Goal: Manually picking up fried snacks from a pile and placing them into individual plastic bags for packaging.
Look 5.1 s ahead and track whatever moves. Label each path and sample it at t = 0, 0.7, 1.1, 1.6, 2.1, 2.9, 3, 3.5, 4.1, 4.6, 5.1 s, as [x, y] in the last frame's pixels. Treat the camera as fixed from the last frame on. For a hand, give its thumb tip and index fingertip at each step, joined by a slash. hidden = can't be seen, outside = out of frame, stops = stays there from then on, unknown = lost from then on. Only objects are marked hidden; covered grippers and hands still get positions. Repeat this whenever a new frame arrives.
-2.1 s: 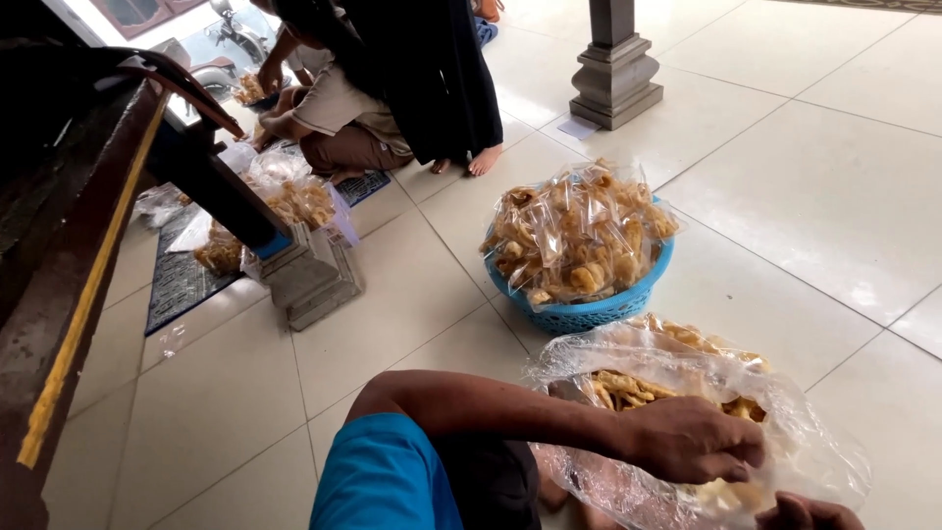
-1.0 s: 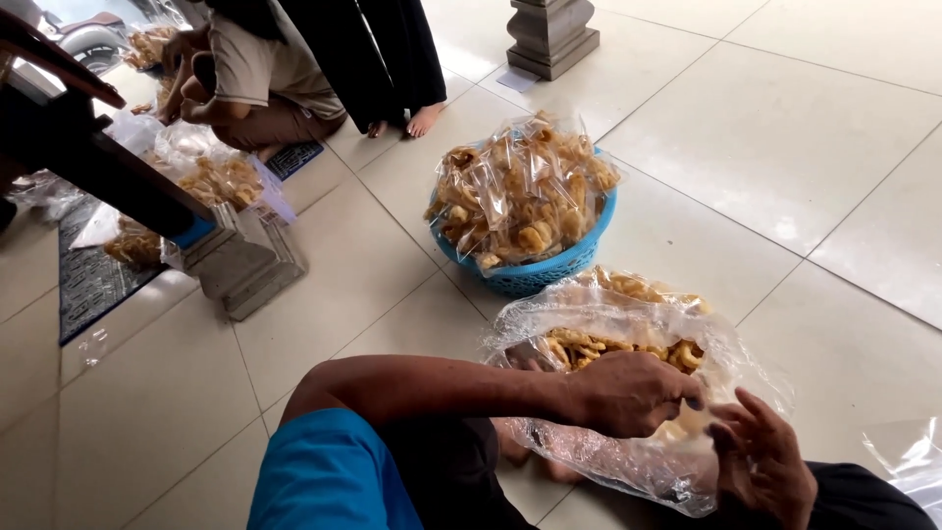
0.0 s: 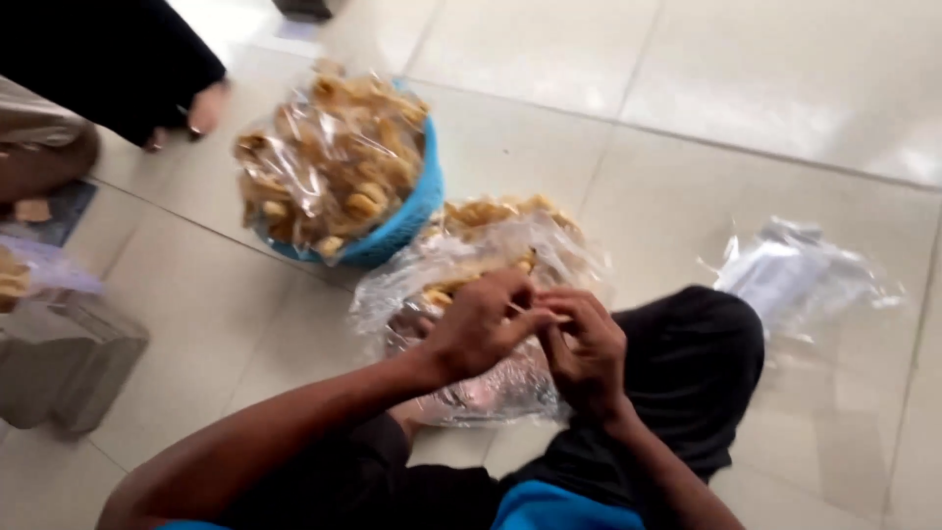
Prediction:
left hand: [553, 318]/[534, 304] [540, 297]/[542, 297] [538, 294]/[542, 295] [532, 300]/[536, 297] [535, 300]/[536, 301] [536, 299]/[538, 299] [536, 297]/[538, 298] [537, 297]/[537, 300] [535, 300]/[536, 305] [513, 295]/[508, 300] [526, 346]/[522, 275]
right hand: [536, 309]/[540, 303] [542, 301]/[550, 281] [541, 306]/[547, 287] [537, 310]/[541, 289] [542, 303]/[539, 295] [538, 307]/[540, 298] [538, 310]/[540, 299] [539, 310]/[539, 299] [546, 303]/[547, 299] [532, 317]/[515, 310] [524, 320]/[516, 317]

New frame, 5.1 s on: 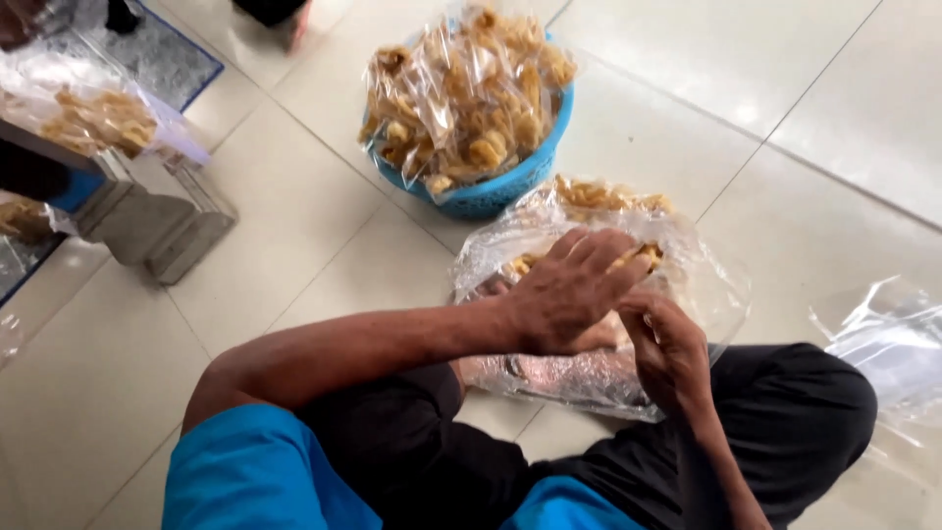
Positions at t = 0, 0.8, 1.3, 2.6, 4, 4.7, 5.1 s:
small clear plastic bag: [620, 317] [615, 322] [617, 327] [603, 320] [600, 324] [590, 326] [567, 290]
left hand: [612, 336]/[636, 263] [578, 334]/[577, 333] [581, 343]/[574, 330] [568, 303]/[565, 313] [580, 306]/[578, 312] [572, 313]/[563, 324] [557, 285]/[547, 288]
right hand: [619, 309]/[613, 304] [638, 325]/[656, 327] [630, 361]/[616, 332] [637, 341]/[630, 318] [619, 330]/[622, 312] [594, 304]/[599, 293] [595, 321]/[601, 313]

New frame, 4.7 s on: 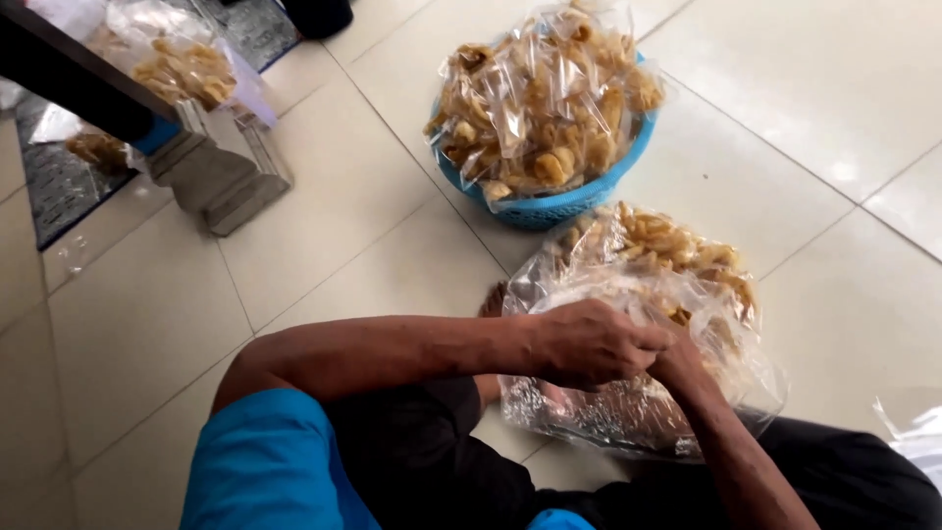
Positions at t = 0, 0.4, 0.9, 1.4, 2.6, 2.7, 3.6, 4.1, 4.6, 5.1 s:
small clear plastic bag: [648, 361] [633, 320] [630, 330] [638, 353] [636, 356] [638, 356] [628, 360] [622, 359] [619, 352] [628, 351]
large curled fried cracker: hidden hidden hidden hidden [678, 368] [685, 368] [750, 392] [654, 415] [643, 420] [668, 328]
left hand: [629, 343]/[618, 352] [623, 312]/[612, 314] [630, 312]/[625, 311] [628, 310]/[636, 332] [629, 337]/[633, 357] [629, 340]/[629, 356] [605, 344]/[606, 354] [606, 345]/[618, 357] [608, 345]/[641, 355] [604, 339]/[607, 354]
right hand: [636, 329]/[643, 318] [633, 346]/[640, 339] [624, 326]/[635, 324] [626, 318]/[630, 315] [736, 373]/[736, 370] [741, 389]/[737, 371] [769, 345]/[740, 342] [647, 373]/[622, 350] [630, 383]/[615, 351] [696, 344]/[719, 333]

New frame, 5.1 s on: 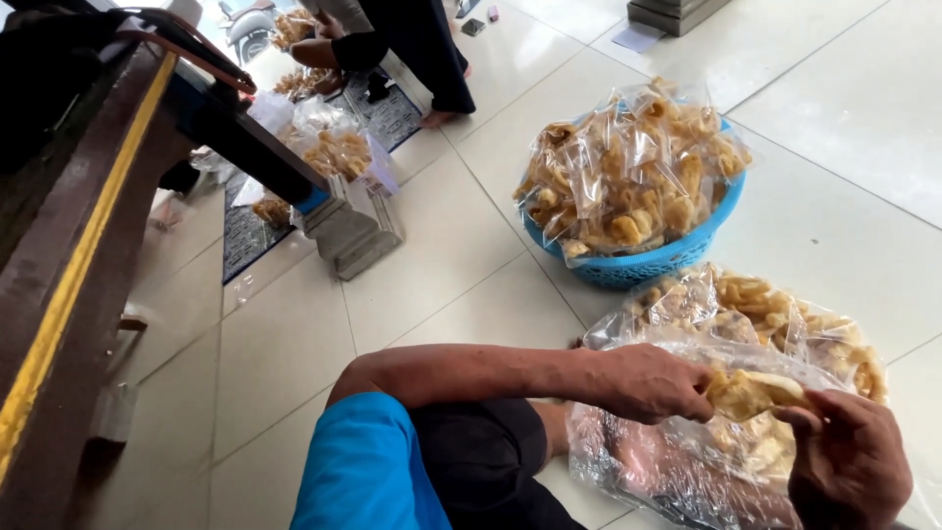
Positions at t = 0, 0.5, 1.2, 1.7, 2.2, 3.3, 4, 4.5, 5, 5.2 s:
small clear plastic bag: [709, 415] [719, 404] [729, 418] [725, 422] [716, 432] [760, 412] [718, 414] [731, 388] [712, 374] [706, 387]
large curled fried cracker: [754, 393] [754, 386] [752, 408] [737, 420] [720, 432] [776, 413] [715, 417] [729, 394] [709, 380] [713, 387]
left hand: [682, 399]/[685, 415] [695, 388]/[702, 398] [700, 411]/[705, 416] [691, 412]/[704, 423] [692, 421]/[687, 425] [749, 397]/[753, 399] [758, 392]/[748, 396] [735, 379]/[737, 361] [709, 381]/[702, 371] [688, 369]/[695, 371]
right hand: [787, 413]/[814, 404] [777, 416]/[806, 411] [761, 446]/[771, 411] [757, 467]/[753, 429] [749, 470]/[731, 429] [737, 425]/[781, 383] [738, 404]/[738, 405] [755, 368]/[745, 368] [779, 368]/[759, 372] [727, 405]/[731, 401]

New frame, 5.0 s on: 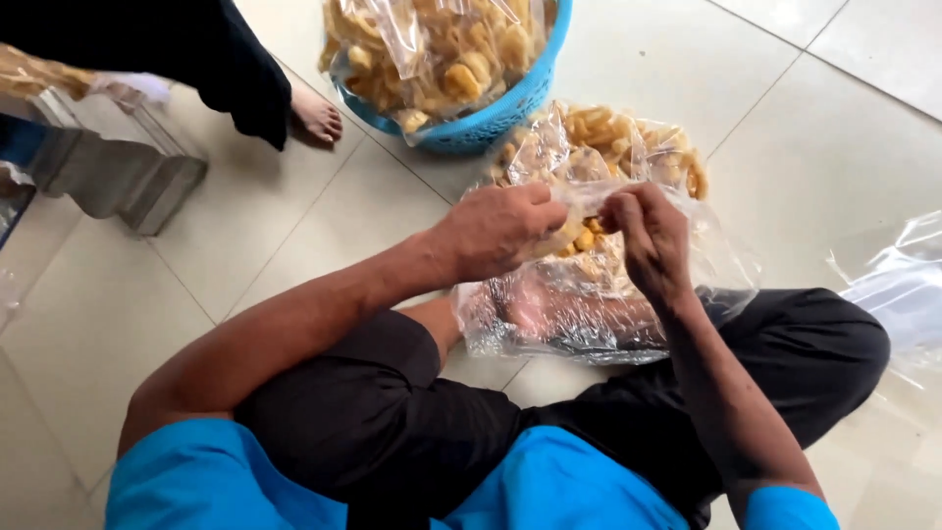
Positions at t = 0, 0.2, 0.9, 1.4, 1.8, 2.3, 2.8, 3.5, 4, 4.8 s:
small clear plastic bag: [556, 228] [555, 242] [551, 251] [565, 256] [560, 269] [567, 258] [554, 264] [558, 265] [542, 284] [554, 268]
large curled fried cracker: [555, 236] [560, 240] [552, 247] [568, 253] [557, 273] [571, 254] [550, 271] [551, 273] [529, 295] [535, 288]
curved golden fried cracker: hidden hidden [597, 244] [626, 232] [602, 239] [593, 232] [582, 244] [590, 240] [580, 255] [589, 235]
left hand: [555, 236]/[547, 229] [535, 230]/[542, 230] [529, 233]/[541, 243] [540, 235]/[546, 254] [553, 245]/[553, 257] [552, 241]/[551, 253] [558, 244]/[572, 255] [566, 237]/[565, 244] [567, 241]/[558, 246] [586, 259]/[588, 196]
right hand: [613, 200]/[598, 209] [582, 246]/[585, 241] [602, 250]/[604, 236] [630, 235]/[663, 223] [609, 234]/[624, 238] [606, 249]/[615, 227] [592, 254]/[598, 235] [599, 263]/[619, 244] [593, 268]/[606, 248] [594, 239]/[624, 225]

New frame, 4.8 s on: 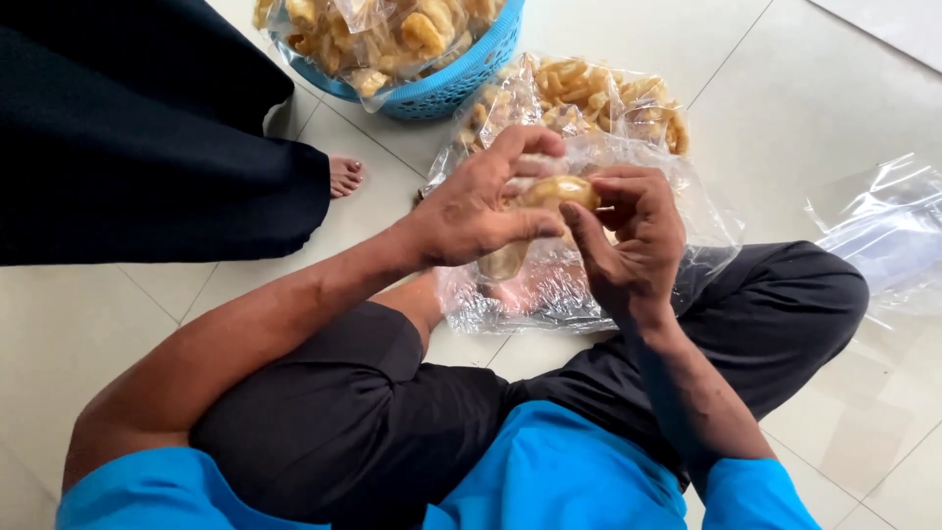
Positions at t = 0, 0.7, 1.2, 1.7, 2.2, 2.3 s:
small clear plastic bag: [523, 233] [534, 221] [540, 214] [532, 218] [526, 212] [527, 209]
large curled fried cracker: [503, 256] [512, 245] [520, 239] [513, 238] [510, 228] [511, 224]
left hand: [558, 222]/[558, 150] [532, 242]/[545, 186] [537, 240]/[560, 143] [551, 201]/[556, 174] [546, 181]/[559, 170] [546, 185]/[558, 173]

